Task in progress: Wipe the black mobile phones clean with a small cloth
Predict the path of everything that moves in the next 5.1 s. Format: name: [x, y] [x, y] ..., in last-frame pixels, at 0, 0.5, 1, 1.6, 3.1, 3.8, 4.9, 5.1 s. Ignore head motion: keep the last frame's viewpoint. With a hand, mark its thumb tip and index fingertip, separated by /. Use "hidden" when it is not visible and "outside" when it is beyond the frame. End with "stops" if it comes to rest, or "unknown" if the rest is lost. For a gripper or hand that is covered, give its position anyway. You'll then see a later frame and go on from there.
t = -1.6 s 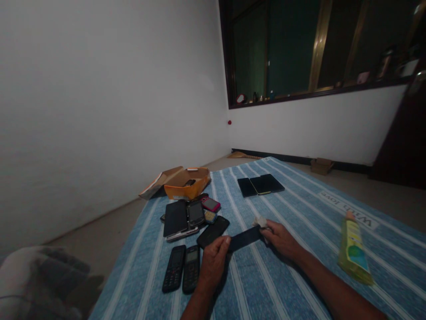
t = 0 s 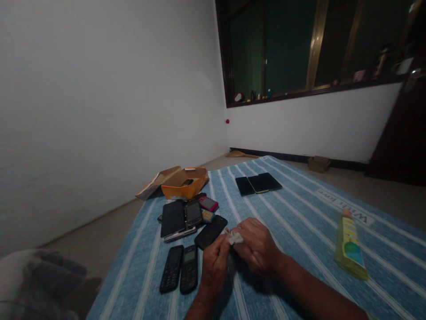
dark smartphone: [237, 246] [234, 247] [232, 247] [237, 242] [232, 238] [243, 245] stops
small white cloth: [234, 236] [228, 231] [228, 233] [239, 225] [238, 233] [230, 241] [254, 235] [258, 231]
right hand: [233, 243]/[231, 245] [232, 231]/[229, 239] [232, 231]/[231, 240] [242, 221]/[242, 232] [238, 235]/[240, 239] [232, 245]/[232, 246] [257, 235]/[251, 233] [258, 232]/[255, 236]

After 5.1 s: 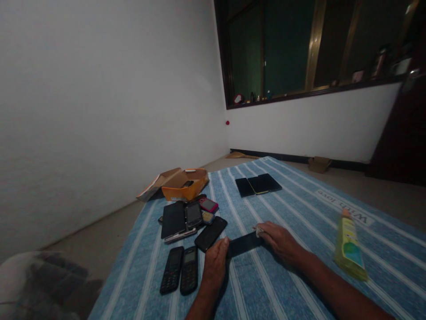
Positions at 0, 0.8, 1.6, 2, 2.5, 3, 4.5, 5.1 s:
dark smartphone: [243, 244] [235, 242] [230, 247] [234, 239] [236, 240] [234, 243] [232, 237] [234, 238]
small white cloth: [258, 232] [241, 222] [225, 237] [242, 222] [244, 217] [227, 227] [241, 224] [241, 223]
left hand: [230, 237]/[231, 253] [226, 238]/[231, 244] [225, 240]/[231, 244] [225, 239]/[230, 243] [227, 237]/[230, 239] [229, 238]/[232, 234] [225, 238]/[225, 236] [227, 238]/[229, 228]
right hand: [258, 233]/[255, 237] [243, 223]/[239, 228] [229, 240]/[224, 241] [243, 222]/[238, 227] [243, 217]/[239, 219] [230, 230]/[223, 234] [237, 218]/[232, 217] [237, 218]/[231, 218]

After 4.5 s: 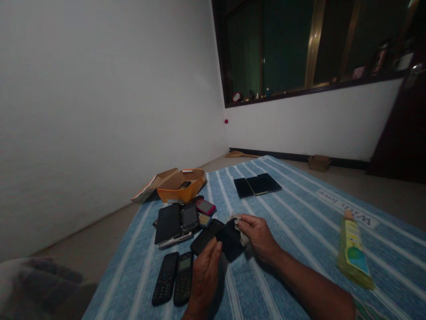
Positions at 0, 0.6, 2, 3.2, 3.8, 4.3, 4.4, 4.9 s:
dark smartphone: [230, 242] [232, 244] [234, 242] [246, 239] [235, 248] [237, 246] [237, 245] [243, 241]
small white cloth: [240, 228] [239, 227] [238, 226] [220, 252] [231, 241] [238, 233] [231, 244] [224, 251]
left hand: [222, 244]/[223, 240] [225, 243]/[227, 232] [229, 248]/[232, 238] [231, 256]/[234, 262] [231, 261]/[235, 255] [231, 254]/[234, 245] [231, 252]/[236, 247] [229, 252]/[233, 260]
right hand: [235, 222]/[229, 221] [235, 222]/[229, 221] [238, 214]/[238, 228] [226, 252]/[224, 261] [238, 232]/[236, 240] [240, 230]/[240, 238] [234, 239]/[233, 246] [234, 254]/[223, 256]

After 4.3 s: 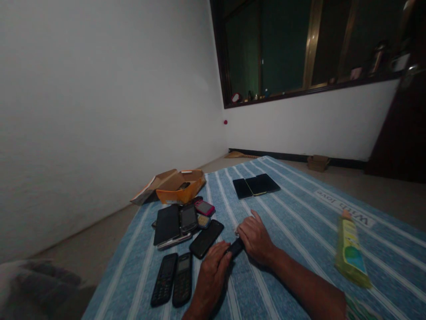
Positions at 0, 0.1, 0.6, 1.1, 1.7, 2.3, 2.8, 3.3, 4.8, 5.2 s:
small white cloth: [237, 234] [230, 245] [223, 252] [223, 252] [234, 243] [227, 248] hidden hidden [251, 229] [243, 238]
left hand: [230, 255]/[233, 246] [230, 253]/[234, 248] [228, 253]/[232, 261] [227, 253]/[230, 265] [228, 251]/[235, 250] [228, 251]/[235, 258] [228, 250]/[235, 252] [227, 250]/[234, 258] [227, 261]/[233, 261] [229, 262]/[234, 264]
right hand: [239, 230]/[238, 238] [233, 240]/[232, 247] [233, 255]/[222, 257] [228, 251]/[223, 257] [237, 242]/[231, 246] [233, 253]/[224, 254] [246, 241]/[234, 240] [231, 254]/[222, 255] [252, 225]/[244, 222] [242, 250]/[229, 244]

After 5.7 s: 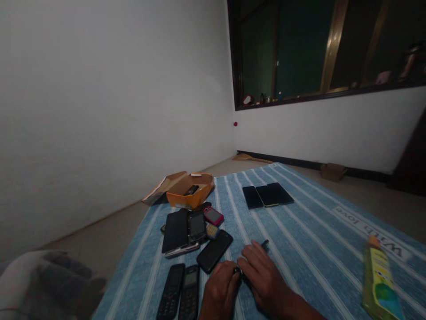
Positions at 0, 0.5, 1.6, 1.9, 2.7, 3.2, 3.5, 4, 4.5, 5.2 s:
small white cloth: [238, 269] [238, 268] hidden hidden hidden hidden hidden hidden [242, 266] [238, 254]
left hand: [237, 275]/[243, 269] [238, 270]/[245, 267] [236, 265]/[241, 280] [236, 265]/[240, 281] [235, 265]/[237, 284] [235, 266]/[238, 283] stops
right hand: [251, 273]/[237, 265] [250, 273]/[235, 266] [262, 255]/[247, 246] [254, 265]/[238, 256] [260, 253]/[246, 245] [251, 269]/[235, 258] [251, 263]/[238, 255] [253, 260]/[239, 258] [246, 256]/[237, 266] [247, 264]/[230, 246]

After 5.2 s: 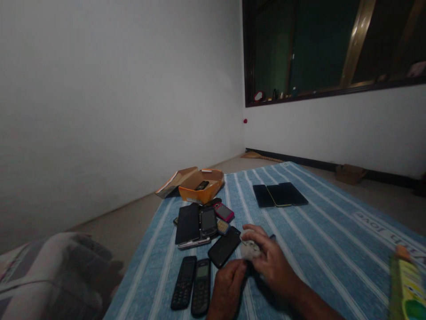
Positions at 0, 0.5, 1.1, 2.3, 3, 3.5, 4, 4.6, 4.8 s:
dark smartphone: [255, 260] [261, 251] [261, 253] [262, 253] [262, 252] [254, 260] [257, 260] [261, 254] [262, 255]
small white cloth: [250, 250] [241, 256] [243, 264] [243, 264] [247, 265] [263, 250] [269, 244] [242, 260] [239, 262]
right hand: [258, 261]/[241, 242] [248, 260]/[234, 261] [253, 267]/[239, 268] [250, 267]/[237, 262] [254, 269]/[244, 267] [271, 253]/[261, 253] [277, 248]/[266, 246] [251, 270]/[237, 261] [248, 274]/[233, 261]

